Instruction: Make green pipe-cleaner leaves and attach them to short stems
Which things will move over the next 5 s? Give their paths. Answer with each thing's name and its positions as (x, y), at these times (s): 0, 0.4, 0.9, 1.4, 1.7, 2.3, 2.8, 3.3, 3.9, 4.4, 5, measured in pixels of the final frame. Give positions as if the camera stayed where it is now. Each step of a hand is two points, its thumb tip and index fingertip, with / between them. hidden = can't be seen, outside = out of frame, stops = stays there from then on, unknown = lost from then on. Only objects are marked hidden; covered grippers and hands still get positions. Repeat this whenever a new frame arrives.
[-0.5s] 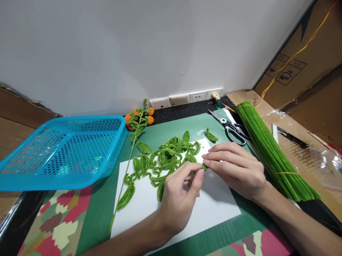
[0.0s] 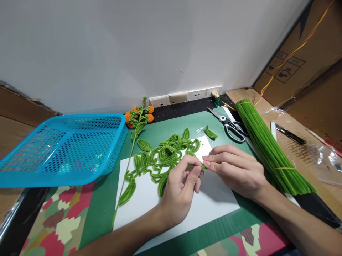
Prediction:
green pipe-cleaner leaf: (203, 166) (203, 164) (204, 165) (203, 163) (206, 152) (210, 157) (209, 162) (209, 161) (210, 160) (208, 156) (211, 159)
left hand: (199, 166)/(201, 169) (196, 161)/(200, 163) (200, 162)/(195, 168) (202, 161)/(200, 163) (196, 158)/(193, 157) (208, 168)/(208, 166) (210, 170)/(209, 166) (210, 171)/(209, 172) (211, 172)/(208, 168) (204, 163)/(197, 158) (203, 162)/(200, 162)
right hand: (212, 167)/(204, 170) (214, 168)/(206, 170) (210, 166)/(205, 170) (213, 167)/(204, 169) (215, 152)/(207, 148) (218, 151)/(212, 149) (215, 155)/(208, 155) (214, 155)/(210, 155) (215, 155)/(213, 160) (215, 157)/(222, 164) (209, 161)/(219, 170)

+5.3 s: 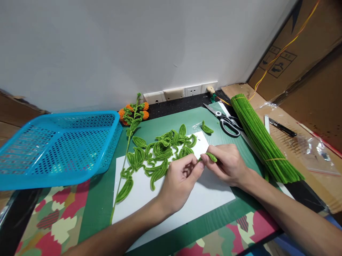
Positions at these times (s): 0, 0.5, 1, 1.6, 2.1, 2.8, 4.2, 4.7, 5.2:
green pipe-cleaner leaf: (210, 157) (206, 161) (208, 151) (192, 142) (197, 146) (184, 142) stops
long green pipe cleaner: hidden hidden hidden hidden hidden hidden outside (292, 103) (201, 137)
left hand: (204, 162)/(195, 177) (201, 162)/(193, 178) (203, 162)/(195, 179) (195, 156)/(195, 174) (197, 159)/(201, 177) (210, 176)/(198, 190) (212, 183)/(200, 195) (212, 181)/(208, 194) (212, 175)/(208, 184)
right hand: (204, 156)/(216, 167) (202, 156)/(211, 168) (205, 147)/(220, 159) (199, 151)/(193, 140) (197, 155)/(203, 167) (199, 144)/(193, 141) (335, 78)/(325, 91) (287, 111)/(282, 117) (197, 132)/(199, 136)

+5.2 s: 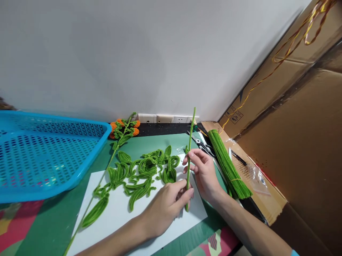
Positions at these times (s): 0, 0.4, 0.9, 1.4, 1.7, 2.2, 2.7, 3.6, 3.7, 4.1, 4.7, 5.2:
long green pipe cleaner: (189, 158) (187, 172) (187, 161) (181, 132) (159, 124) (158, 122) (163, 144) (154, 162) (157, 160) (158, 160) (188, 159) (198, 155)
black and white scissors: (200, 144) (200, 144) (200, 146) (199, 141) (201, 149) (181, 173) (177, 167) (174, 178) (174, 177) (179, 180) (191, 176) (200, 176)
left hand: (195, 192)/(190, 203) (188, 185)/(180, 207) (182, 176)/(183, 185) (167, 145)/(158, 148) (143, 131)/(134, 137) (128, 137)/(122, 140) (137, 163)/(106, 146) (150, 167)/(143, 156) (153, 168)/(148, 159) (171, 155)/(163, 158) (199, 161)/(182, 159) (208, 154)/(190, 153)
right hand: (188, 153)/(188, 157) (202, 144)/(207, 133) (204, 154)/(203, 149) (201, 146)/(202, 141) (198, 157)/(192, 145) (182, 185)/(166, 174) (166, 184)/(163, 168) (168, 193)/(171, 189) (168, 195)/(169, 189) (171, 193)/(171, 186) (184, 195)/(183, 174) (189, 190)/(184, 174)

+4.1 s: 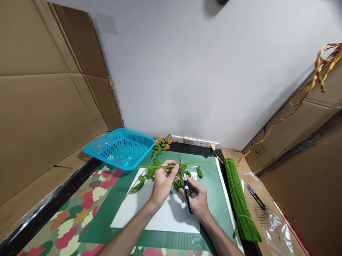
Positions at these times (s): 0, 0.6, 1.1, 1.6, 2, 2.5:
long green pipe cleaner: (175, 165) (189, 169) (195, 168) (199, 163) (203, 164) (205, 164)
black and white scissors: (185, 184) (191, 181) (197, 184) (200, 179) (203, 177) (203, 181)
left hand: (181, 164)/(178, 165) (192, 171)/(187, 168) (199, 169)/(192, 166) (196, 176)/(191, 168) (201, 188)/(198, 172) (208, 193)/(204, 174)
right hand: (178, 190)/(181, 188) (185, 194)/(189, 181) (188, 192)/(190, 182) (194, 184)/(194, 172) (196, 184)/(196, 175) (197, 187)/(196, 179)

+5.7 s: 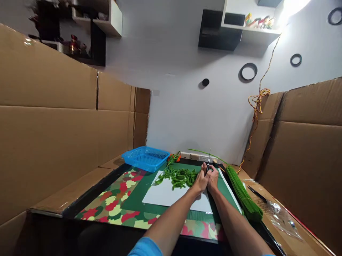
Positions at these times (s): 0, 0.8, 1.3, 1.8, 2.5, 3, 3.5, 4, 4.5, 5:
long green pipe cleaner: (208, 154) (202, 156) (184, 162) (190, 163) (195, 158) stops
black and white scissors: (208, 166) (203, 167) (199, 179) (198, 176) (197, 170) stops
left hand: (211, 170)/(207, 163) (192, 157)/(194, 157) (188, 155)/(190, 162) (191, 159)/(190, 165) (195, 158)/(193, 162) stops
right hand: (206, 163)/(205, 167) (197, 172)/(200, 171) (193, 184)/(196, 182) (193, 182)/(195, 179) (194, 175)/(194, 175) stops

